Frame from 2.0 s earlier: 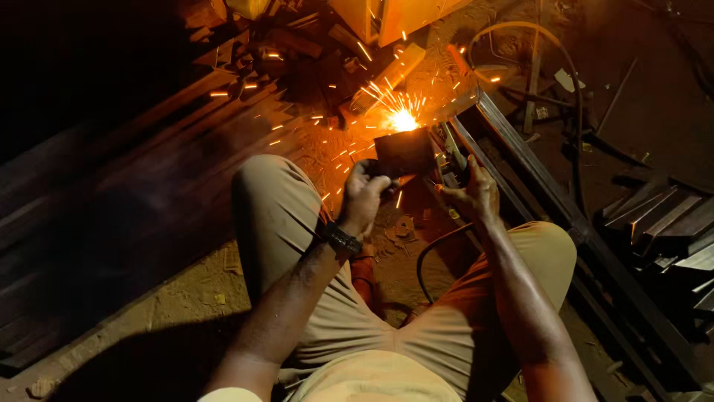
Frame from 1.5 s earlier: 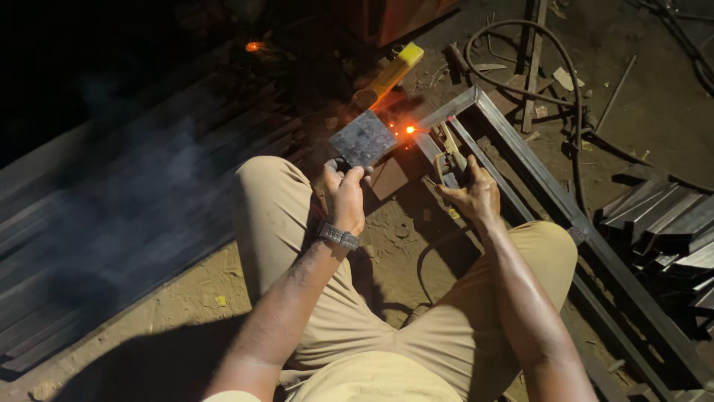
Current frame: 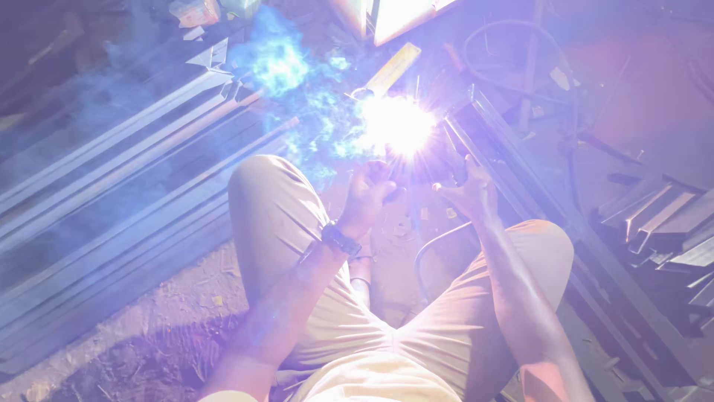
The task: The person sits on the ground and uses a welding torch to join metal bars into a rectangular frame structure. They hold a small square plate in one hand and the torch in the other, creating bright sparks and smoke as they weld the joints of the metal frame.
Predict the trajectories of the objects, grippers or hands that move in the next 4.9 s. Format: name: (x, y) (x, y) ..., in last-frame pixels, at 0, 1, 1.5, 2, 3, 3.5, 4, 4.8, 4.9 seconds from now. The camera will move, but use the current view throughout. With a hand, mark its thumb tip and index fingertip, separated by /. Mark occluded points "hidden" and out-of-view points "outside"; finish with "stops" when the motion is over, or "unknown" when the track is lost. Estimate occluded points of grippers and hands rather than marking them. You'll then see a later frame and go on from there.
small dark square welding shield plate: (411, 163) (409, 155) (396, 149) (375, 142) (366, 141) (415, 170) (352, 139) (395, 155) (377, 145)
welding torch (electrode holder with cable): (453, 159) (453, 157) (450, 150) (446, 151) (441, 148) (448, 158) (438, 147) stops
left hand: (391, 184)/(387, 167) (387, 180)/(384, 169) (377, 175)/(374, 161) (367, 172)/(362, 161) (355, 169)/(349, 161) (387, 190)/(383, 172) (345, 167)/(336, 160) (373, 178)/(370, 166) (362, 168)/(356, 161)
right hand: (436, 188)/(472, 156) (439, 191)/(473, 158) (440, 182)/(478, 150) (435, 183)/(464, 153) (432, 184)/(458, 153) (441, 176)/(463, 151) (431, 185)/(459, 147) stops

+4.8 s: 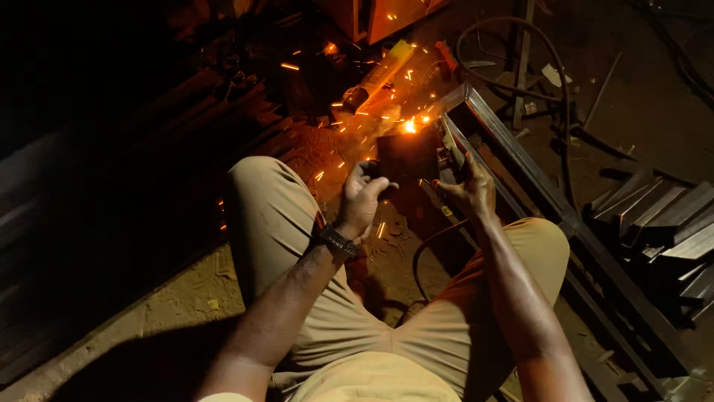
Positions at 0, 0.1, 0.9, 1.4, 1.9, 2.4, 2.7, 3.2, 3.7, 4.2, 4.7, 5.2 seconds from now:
small dark square welding shield plate: (407, 156) (389, 146) (418, 170) (352, 138) (419, 175) (374, 143) (357, 144) (425, 181) (350, 149) (396, 168) (397, 168) (375, 154)
welding torch (electrode holder with cable): (451, 151) (448, 149) (450, 157) (442, 151) (451, 164) (445, 149) (440, 153) (456, 165) (439, 154) stops
left hand: (385, 179)/(381, 167) (374, 169)/(368, 162) (390, 190)/(386, 173) (347, 167)/(338, 160) (389, 193)/(387, 175) (363, 173)/(350, 158) (352, 174)/(345, 165) (392, 199)/(391, 183) (346, 178)/(338, 169) (374, 193)/(371, 171) (373, 191)/(372, 178) (362, 182)/(357, 170)
right hand: (440, 183)/(470, 146) (440, 181)/(469, 151) (442, 179)/(459, 152) (433, 186)/(465, 152) (443, 184)/(466, 159) (433, 188)/(456, 157) (432, 189)/(460, 158) (435, 185)/(462, 153) (434, 191)/(461, 160) (428, 191)/(459, 160) (427, 189)/(455, 160) (429, 192)/(461, 161)

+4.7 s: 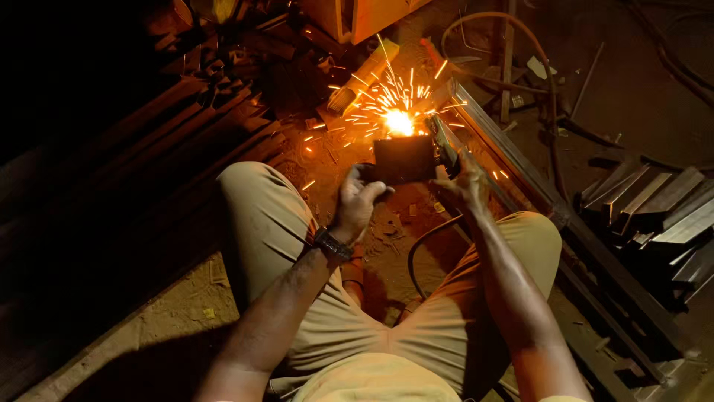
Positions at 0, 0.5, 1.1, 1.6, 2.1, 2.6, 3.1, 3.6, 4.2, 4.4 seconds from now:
small dark square welding shield plate: (404, 160) (381, 146) (417, 165) (366, 147) (406, 168) (363, 194) (370, 208) (393, 225) hidden hidden
welding torch (electrode holder with cable): (444, 147) (445, 146) (454, 150) (442, 147) (446, 152) (630, 191) outside outside outside outside
left hand: (380, 184)/(378, 171) (369, 175)/(363, 164) (390, 189)/(385, 170) (359, 176)/(350, 167) (381, 191)/(379, 175) (351, 188)/(352, 178) (375, 191)/(382, 195) (415, 218)/(418, 191) (417, 213)/(425, 197) (419, 212)/(422, 202)
right hand: (432, 178)/(459, 147) (434, 181)/(465, 148) (447, 172)/(465, 148) (437, 180)/(466, 144) (439, 171)/(460, 155) (617, 173)/(611, 176) outside outside outside (516, 378)/(558, 382)

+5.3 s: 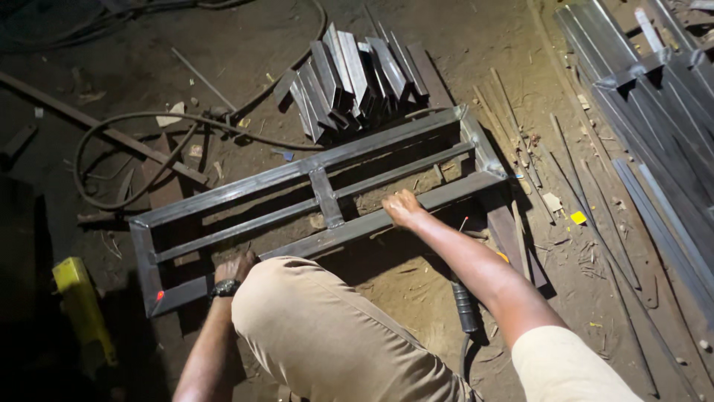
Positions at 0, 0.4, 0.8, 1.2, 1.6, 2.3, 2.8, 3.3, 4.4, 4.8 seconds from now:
welding torch (electrode holder with cable): (461, 294) (461, 294) (461, 294) (461, 294) (444, 259) (450, 252) (494, 176) (459, 159) (472, 152) (441, 155)
rectangular welded steel tube frame: (326, 201) (324, 200) (322, 188) (306, 165) (311, 169) stops
left hand: (254, 264)/(251, 260) (249, 261)/(245, 255) (222, 256)/(216, 246) (181, 182)/(166, 170) (187, 178)/(168, 170) (195, 181)/(171, 162) (197, 178)/(176, 161) (193, 180)/(171, 162) (196, 181)/(167, 161) (196, 173)/(173, 161)
right hand: (393, 214)/(388, 208) (394, 229)/(387, 208) (393, 190)/(386, 179) (354, 175)/(356, 146) (430, 277)/(451, 258) (452, 272)/(460, 252) (471, 185)/(489, 185) (439, 178)/(465, 153) (452, 166)/(471, 162) (456, 174)/(460, 154)

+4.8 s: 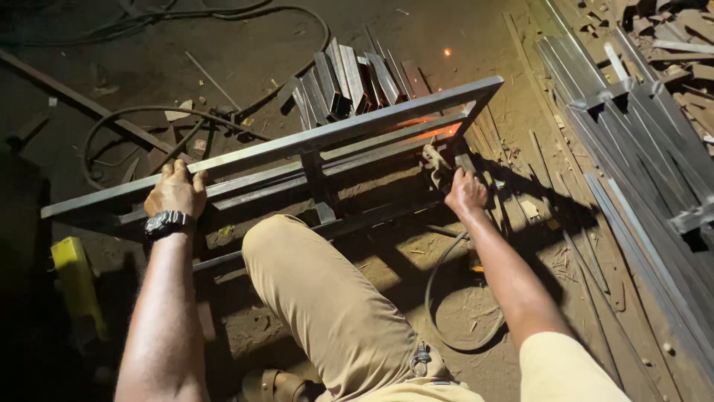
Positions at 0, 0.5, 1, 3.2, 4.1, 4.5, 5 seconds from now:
small dark square welding shield plate: hidden hidden hidden (207, 199) (183, 164) (182, 168) (189, 165)
welding torch (electrode holder with cable): (441, 168) (451, 165) (451, 165) hidden (184, 213) stops
rectangular welded steel tube frame: (315, 173) (314, 173) (313, 172) (333, 176) (326, 152) (330, 154) (328, 160)
left hand: (201, 174)/(180, 162) (202, 172)/(179, 161) (200, 173)/(174, 162) (210, 166)/(197, 150) (185, 134)/(194, 124) (189, 139)/(201, 126) (194, 133)/(193, 127)
right hand: (457, 190)/(462, 170) (457, 177)/(470, 166) (447, 171)/(472, 163) unknown

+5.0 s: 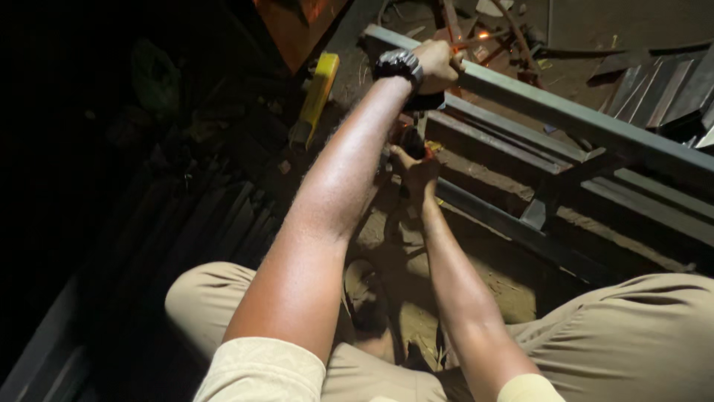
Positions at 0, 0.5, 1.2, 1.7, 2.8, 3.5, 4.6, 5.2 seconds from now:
welding torch (electrode holder with cable): (412, 142) (403, 144) (396, 139) (394, 145) (398, 144) (403, 142) (602, 179) hidden
rectangular welded steel tube frame: (569, 179) (560, 171) (551, 164) (549, 167) (549, 166) (563, 162) (564, 173) (591, 191)
left hand: (455, 73)/(456, 67) (450, 70)/(450, 64) (440, 70)/(444, 66) (439, 76)/(439, 70) (438, 73)/(438, 70) (444, 69)/(450, 66) (455, 88)/(448, 88) (463, 119)/(449, 102)
right hand: (393, 147)/(408, 145) (379, 153)/(401, 146) (376, 153)/(396, 145) (371, 159)/(399, 149) (378, 157)/(398, 147) (383, 157)/(400, 148) (589, 236)/(582, 194) outside

